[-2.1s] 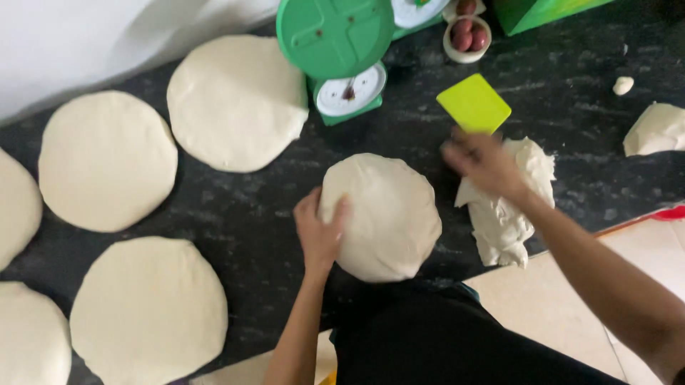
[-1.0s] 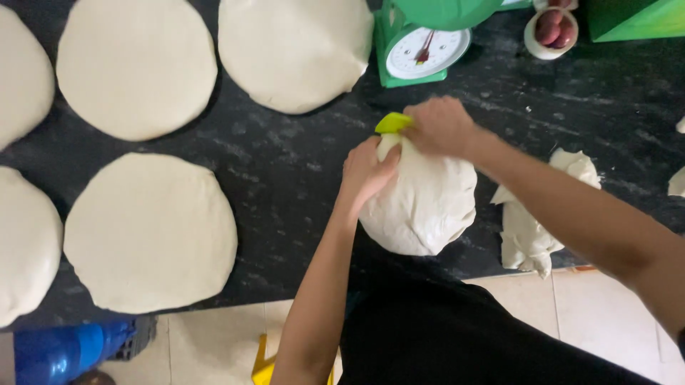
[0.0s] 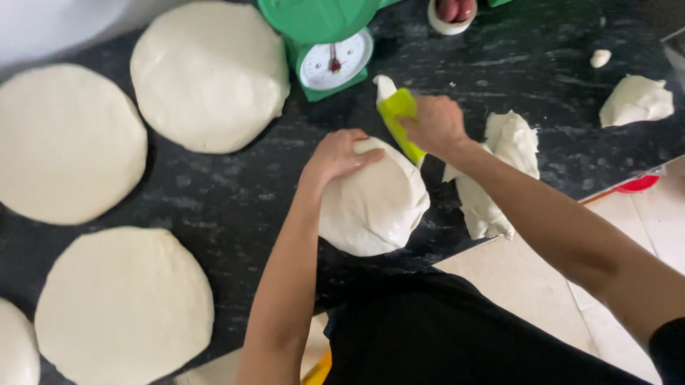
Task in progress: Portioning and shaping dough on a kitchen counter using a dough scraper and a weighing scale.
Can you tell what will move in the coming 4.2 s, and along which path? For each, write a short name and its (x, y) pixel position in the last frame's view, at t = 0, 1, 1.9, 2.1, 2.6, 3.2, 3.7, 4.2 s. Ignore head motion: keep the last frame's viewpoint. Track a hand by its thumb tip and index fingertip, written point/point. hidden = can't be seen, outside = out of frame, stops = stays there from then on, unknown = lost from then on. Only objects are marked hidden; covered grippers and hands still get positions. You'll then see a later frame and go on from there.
large dough ball: (372, 198) (351, 191) (358, 185) (357, 183) outside outside outside outside
lime green dough scraper: (401, 122) (512, 90) (528, 98) stops
narrow strip of dough: (385, 89) (411, 78) stops
left hand: (381, 154)/(366, 140) (322, 140)/(311, 136) (339, 165)/(312, 150) (330, 164)/(313, 153) outside outside outside (350, 114)/(346, 120)
right hand: (409, 120)/(423, 116) (508, 86)/(525, 83) (389, 171)/(410, 141) (384, 162)/(397, 134) outside outside outside (508, 81)/(547, 58)

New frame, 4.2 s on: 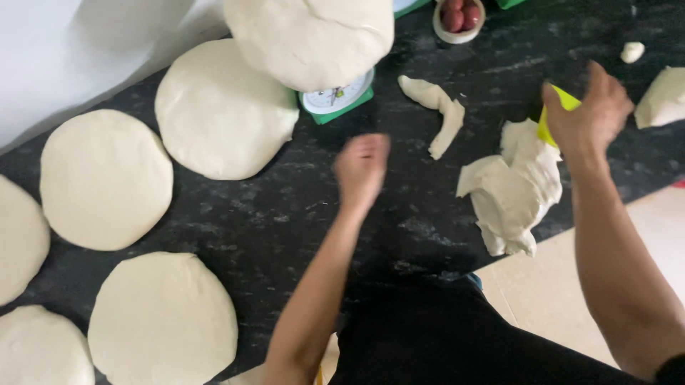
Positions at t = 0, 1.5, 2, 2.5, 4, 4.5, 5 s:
large dough ball: (310, 32) (310, 32) (310, 32) (310, 32) (325, 1) (333, 13) (311, 217)
lime green dough scraper: (557, 112) (439, 145) (433, 148) (446, 137) (504, 82) stops
small piece of dough: hidden (375, 22) hidden hidden (274, 226) (274, 226) hidden
left hand: (382, 140)/(378, 146) (376, 44)/(360, 28) unknown
right hand: (546, 91)/(588, 64) (431, 137)/(447, 127) (427, 139)/(445, 129) (446, 127)/(456, 124) outside outside (308, 195)/(322, 143)

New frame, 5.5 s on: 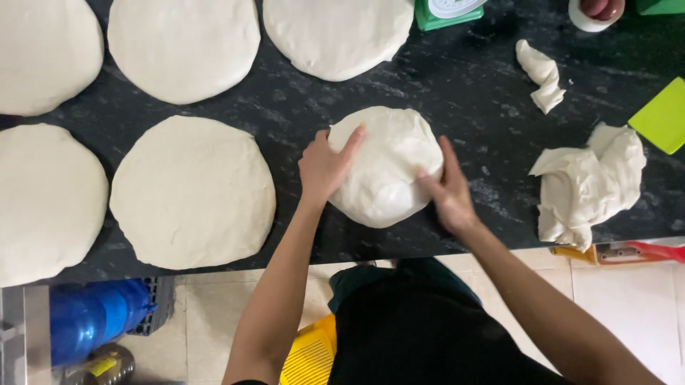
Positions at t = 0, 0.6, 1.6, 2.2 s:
large dough ball: (385, 166) (409, 163) (325, 179) (369, 191)
left hand: (365, 134)/(333, 137) (344, 129)/(322, 113) (326, 159)/(323, 167) (341, 143)/(327, 147)
right hand: (418, 170)/(446, 140) (432, 140)/(446, 124) (379, 146)/(402, 131) (400, 142)/(412, 133)

